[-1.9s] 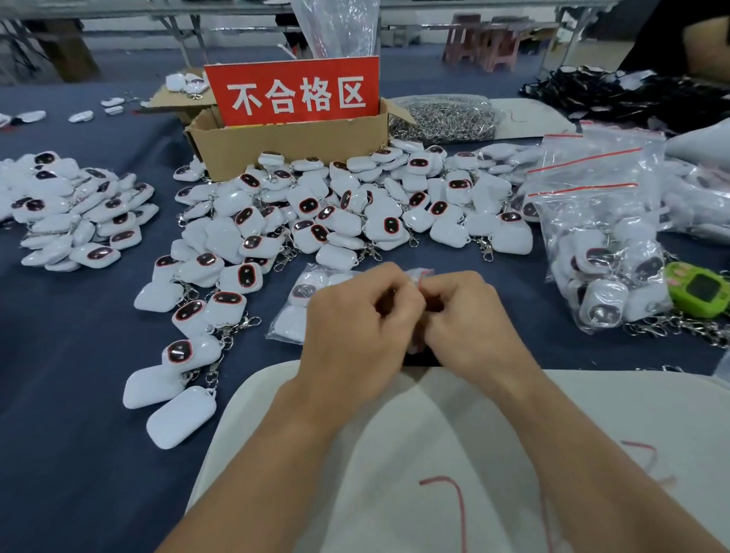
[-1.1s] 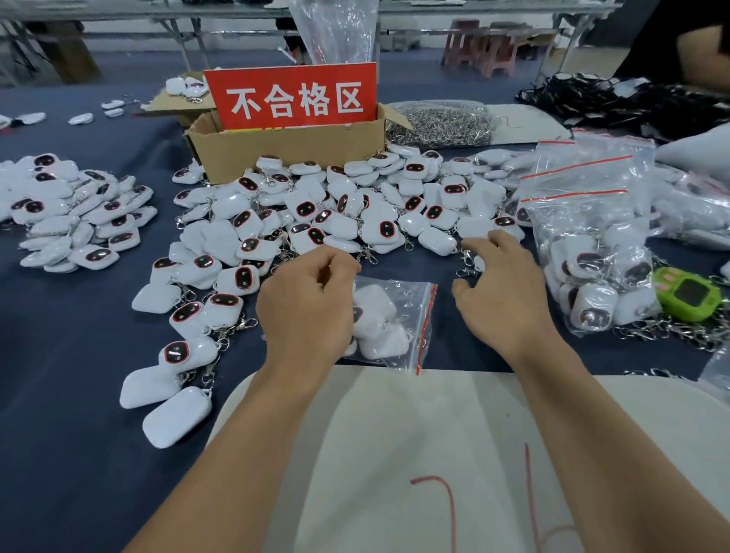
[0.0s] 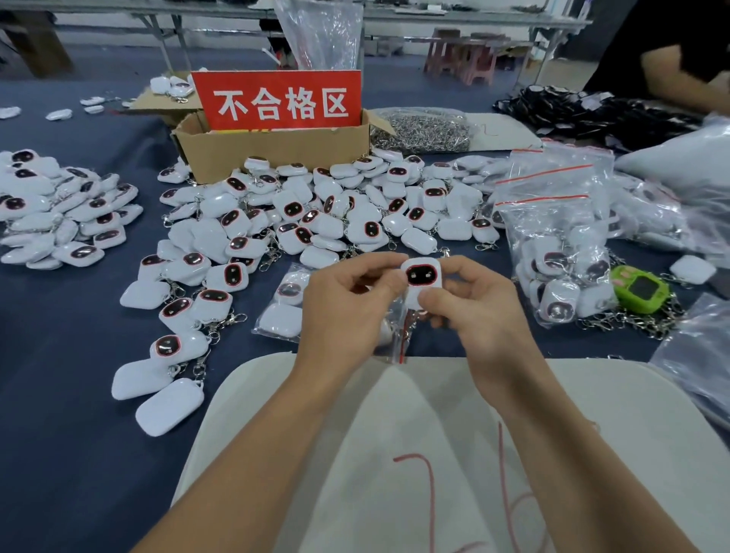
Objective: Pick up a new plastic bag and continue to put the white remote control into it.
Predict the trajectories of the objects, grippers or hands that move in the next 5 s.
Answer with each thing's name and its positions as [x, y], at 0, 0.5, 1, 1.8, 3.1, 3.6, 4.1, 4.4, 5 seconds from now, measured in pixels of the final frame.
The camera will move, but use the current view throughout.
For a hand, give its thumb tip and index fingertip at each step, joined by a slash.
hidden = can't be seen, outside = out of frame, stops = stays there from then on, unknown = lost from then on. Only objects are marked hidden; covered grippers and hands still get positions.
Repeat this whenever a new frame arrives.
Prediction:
clear zip bag of white remotes: [314, 310] [314, 310] [314, 310] [314, 310] [314, 310] [326, 303] [312, 303] [358, 315] [358, 315]
white keychain remote: [421, 282] [431, 288] [436, 293] [433, 285] [445, 281] [423, 301] hidden hidden hidden
white keychain remote: [419, 241] [419, 241] [419, 241] [419, 241] [419, 241] [419, 241] [419, 241] [419, 241] [423, 258]
left hand: [400, 271]/[407, 256] [417, 283]/[435, 264] [426, 280]/[436, 270] [422, 285]/[425, 256] [251, 236]/[271, 255] [429, 306]/[393, 336] [398, 268]/[392, 293] [259, 243]/[274, 265] [286, 248]/[287, 281]
right hand: [418, 295]/[414, 280] [425, 295]/[412, 278] [431, 317]/[416, 289] [438, 285]/[440, 272] [456, 279]/[452, 285] [430, 307]/[432, 311] [409, 310]/[393, 290] [438, 284]/[414, 279] [427, 265]/[416, 253]

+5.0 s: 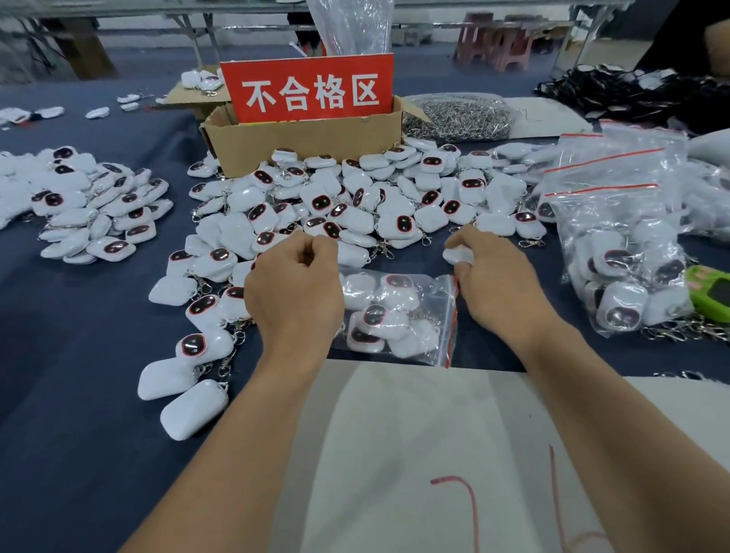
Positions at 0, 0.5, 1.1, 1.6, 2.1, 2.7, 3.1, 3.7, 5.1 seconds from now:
white keychain remote: [459, 254] [520, 285] [518, 286] [513, 290] [508, 286] [501, 285] [476, 291] [466, 292] [476, 276]
left hand: [313, 242]/[314, 278] [358, 248]/[364, 265] [343, 303]/[383, 277] [412, 351]/[407, 267] [402, 322]/[419, 281] [389, 278]/[414, 267] [454, 284]/[481, 263] [454, 273]/[476, 283] [461, 284]/[464, 247]
right hand: [464, 261]/[451, 248] [540, 276]/[507, 276] [515, 291]/[504, 281] [509, 297]/[500, 284] [504, 295]/[495, 281] [493, 279]/[487, 281] [471, 289]/[479, 293] [466, 305]/[457, 292] [492, 264]/[481, 253]

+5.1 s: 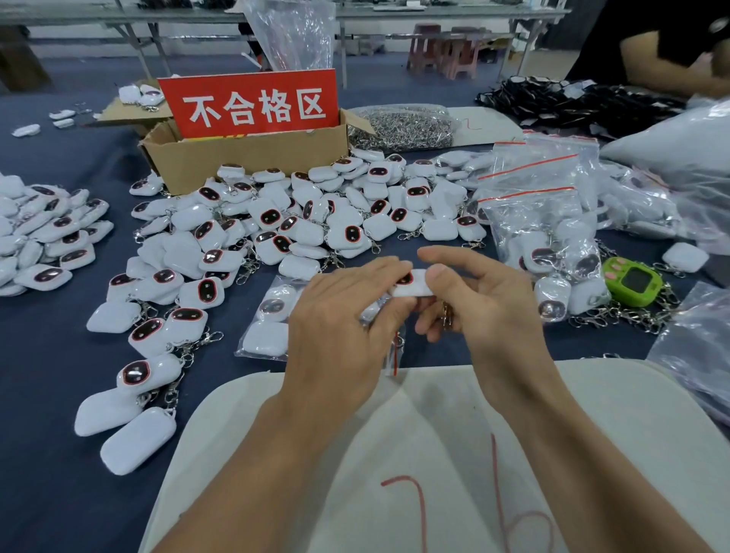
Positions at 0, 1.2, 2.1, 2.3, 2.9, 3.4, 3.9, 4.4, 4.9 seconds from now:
clear zip bag of white remotes: [299, 319] [310, 309] [298, 323] stops
white keychain remote: [439, 229] [439, 229] [413, 230] [408, 230] [445, 278] [408, 289] [401, 299] [402, 285] [406, 291]
left hand: [400, 291]/[401, 256] [384, 295]/[365, 331] [256, 245]/[284, 273] [268, 253]/[289, 286] [363, 276]/[373, 274] [400, 286]/[407, 265] [399, 281]/[412, 278] [392, 272]/[400, 272] [391, 291]/[395, 280]
right hand: [428, 270]/[418, 261] [397, 340]/[367, 345] [385, 246]/[400, 206] [398, 242]/[405, 214] [459, 269]/[456, 256] [416, 286]/[407, 276] [409, 294]/[399, 282] [406, 303]/[396, 291] [425, 294]/[415, 280]

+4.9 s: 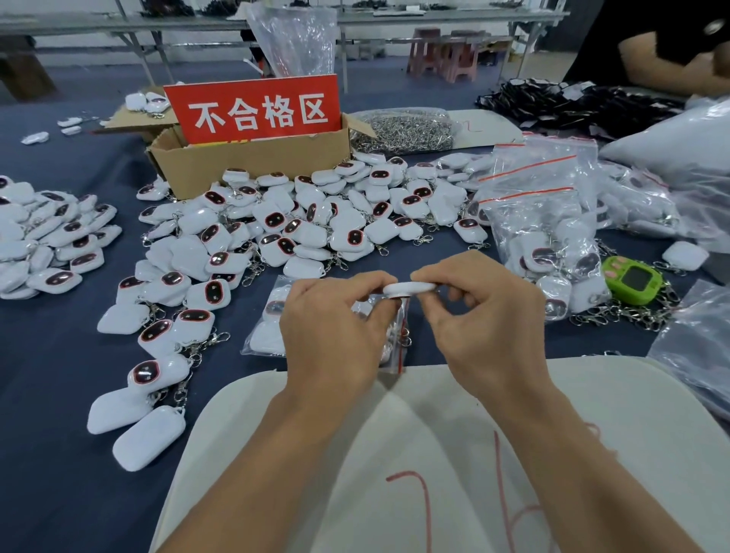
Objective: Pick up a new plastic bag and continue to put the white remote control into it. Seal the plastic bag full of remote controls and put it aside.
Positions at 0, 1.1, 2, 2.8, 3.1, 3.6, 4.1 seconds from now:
clear zip bag of white remotes: [306, 322] [303, 315] [386, 255] [397, 248] [398, 255] stops
left hand: [394, 289]/[398, 279] [386, 289]/[378, 312] [375, 254]/[378, 228] [386, 228]/[374, 184] [356, 224]/[357, 201] [358, 212]/[355, 203] [358, 218]/[358, 212]
right hand: [427, 292]/[417, 278] [400, 308]/[382, 307] [396, 210]/[380, 201] [440, 219]/[428, 223] [450, 215]/[443, 209] [448, 216]/[451, 214] [451, 216]/[447, 225]

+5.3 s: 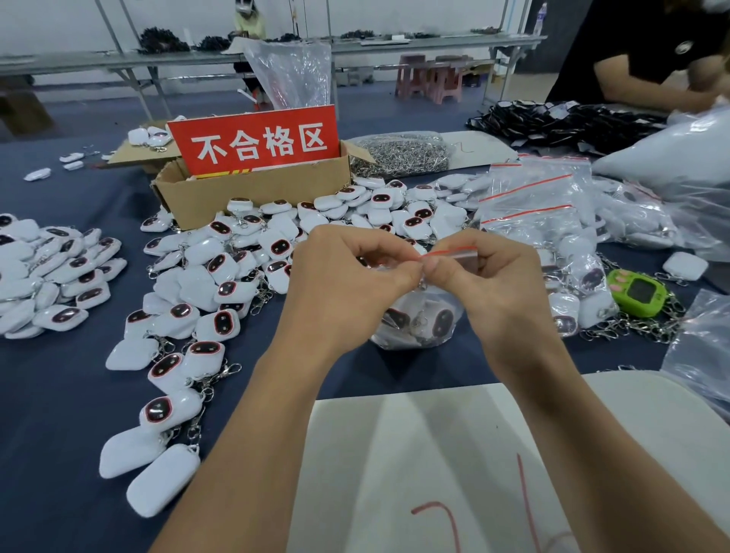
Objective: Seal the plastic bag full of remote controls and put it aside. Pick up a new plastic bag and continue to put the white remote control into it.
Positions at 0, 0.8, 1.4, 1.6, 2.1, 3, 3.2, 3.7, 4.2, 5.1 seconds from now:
clear zip bag of white remotes: [417, 308] [415, 307] [416, 300] [420, 300] [425, 295] [536, 261] [522, 257] stops
clear zip bag, empty: hidden hidden hidden hidden hidden hidden hidden [714, 309] [500, 241] [331, 249]
left hand: [421, 263]/[423, 261] [415, 274]/[418, 263] [414, 267]/[407, 257] [412, 267]/[401, 259] [395, 254]/[398, 261] [595, 312]/[575, 246] [571, 294]/[555, 247] [567, 271]/[543, 213] [442, 276]/[443, 246] [341, 296]/[351, 213]
right hand: [423, 263]/[423, 263] [424, 264]/[428, 263] [436, 263]/[425, 261] [450, 261]/[442, 270] [472, 246]/[452, 255] [583, 212]/[584, 248] [653, 251]/[641, 259] [697, 328]/[675, 288] [478, 281]/[453, 249] [351, 274]/[349, 283]

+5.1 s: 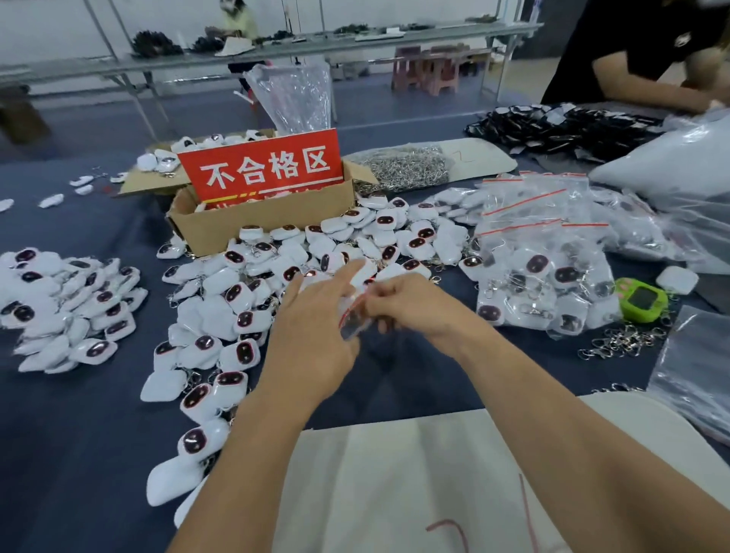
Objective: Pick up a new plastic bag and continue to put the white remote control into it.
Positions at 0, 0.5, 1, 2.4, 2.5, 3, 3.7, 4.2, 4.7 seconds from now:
clear zip bag, empty: [348, 306] [312, 337] [382, 337] stops
white keychain remote: [390, 273] [401, 310] [450, 324] [426, 336] [429, 336] [432, 322] [431, 325] [430, 328] [445, 334]
left hand: [353, 327]/[360, 252] [399, 339]/[381, 286] [436, 337]/[440, 314] [418, 336]/[430, 324] [425, 336]/[432, 323] [418, 329]/[416, 314] [420, 329]/[423, 318] [411, 322]/[429, 315] [455, 337]/[436, 291]
right hand: [361, 305]/[361, 315] [404, 319]/[394, 314] [444, 326]/[443, 310] [429, 354]/[420, 341] [431, 355]/[423, 340] [442, 326]/[441, 322] [445, 326]/[430, 309] [438, 318]/[450, 360] [459, 320]/[443, 325]

